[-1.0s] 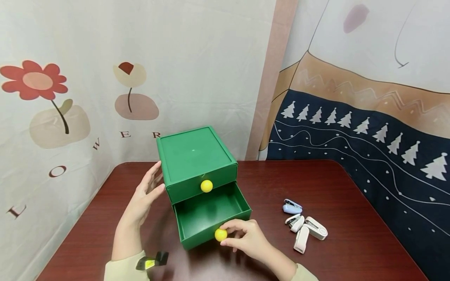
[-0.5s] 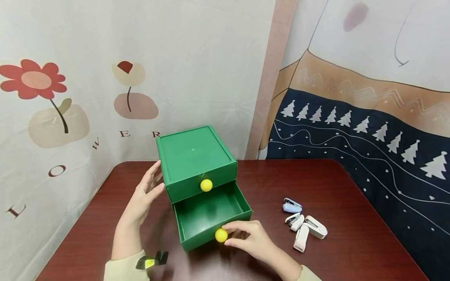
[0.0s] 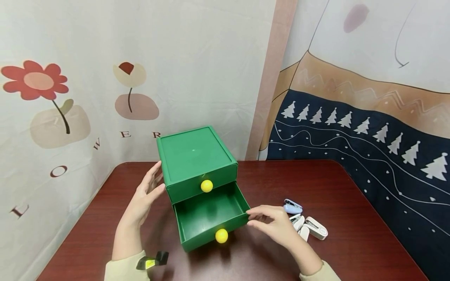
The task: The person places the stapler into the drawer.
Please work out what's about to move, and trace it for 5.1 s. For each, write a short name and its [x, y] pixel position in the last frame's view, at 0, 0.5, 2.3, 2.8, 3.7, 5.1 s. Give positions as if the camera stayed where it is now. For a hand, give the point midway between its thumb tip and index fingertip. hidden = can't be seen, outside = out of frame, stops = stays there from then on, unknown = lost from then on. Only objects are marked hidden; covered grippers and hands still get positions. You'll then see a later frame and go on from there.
light blue mini stapler: [293, 207] [293, 207] [292, 207] [290, 202] [268, 197] [233, 204]
right hand: [243, 220] [266, 200] [281, 206] [279, 200] [256, 195] [219, 204]

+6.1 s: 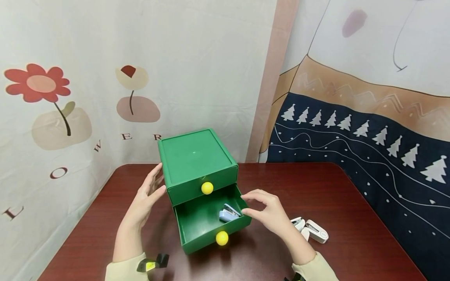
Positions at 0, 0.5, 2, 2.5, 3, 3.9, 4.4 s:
small white stapler: [299, 224] hidden [296, 225] [295, 226] [296, 221] [281, 209] [257, 205]
right hand: [236, 205] [263, 212] [283, 225] [283, 228] [283, 222] [267, 210] [242, 205]

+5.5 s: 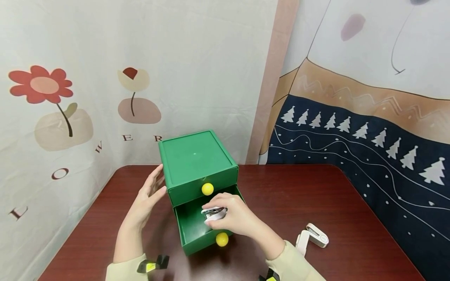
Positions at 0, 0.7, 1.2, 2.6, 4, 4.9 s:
small white stapler: [214, 214] [206, 229] stops
right hand: [199, 218] [199, 221] [207, 219] [273, 225] [304, 232] [307, 229]

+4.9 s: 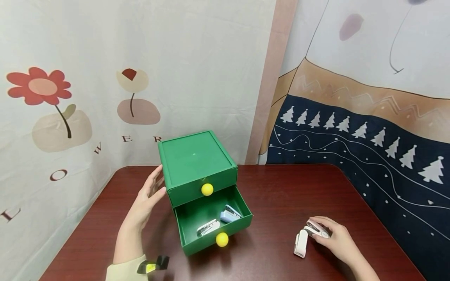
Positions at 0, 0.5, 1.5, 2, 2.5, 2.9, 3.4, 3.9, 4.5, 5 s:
white stapler: [317, 229] [312, 221] [265, 205] [238, 205] [223, 208] [219, 208] [217, 212] [206, 212] stops
right hand: [306, 228] [303, 220] [255, 204] [226, 206] [211, 210] [206, 211] [207, 211] [216, 214] [221, 242] [215, 246]

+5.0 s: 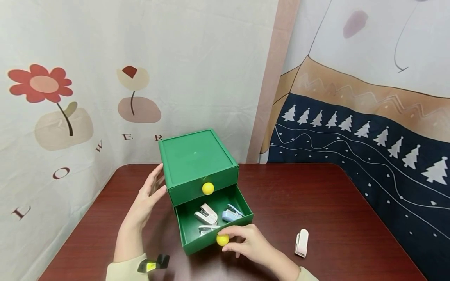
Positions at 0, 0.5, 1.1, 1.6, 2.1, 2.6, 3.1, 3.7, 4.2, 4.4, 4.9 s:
green drawer with yellow knob: [215, 231] [211, 217] [207, 207] stops
green drawer with yellow knob: hidden hidden [206, 219] [206, 219] [206, 219] [206, 219] [208, 224] [212, 231] [214, 235] stops
right hand: [215, 245] [209, 229] [203, 211] [201, 207] [209, 215] [203, 220] [207, 228] [213, 242] [217, 248] [218, 247] [242, 237]

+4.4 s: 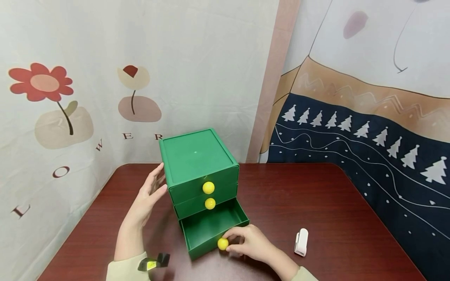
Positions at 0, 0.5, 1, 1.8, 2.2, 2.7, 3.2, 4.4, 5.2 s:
white stapler: [302, 242] [302, 242] [302, 242] [302, 242] [301, 242] [299, 239] [284, 229] [233, 213] [225, 214]
right hand: [218, 246] [242, 237] [273, 235] [293, 239] [294, 242] [292, 239] [277, 229] [226, 214] [218, 214]

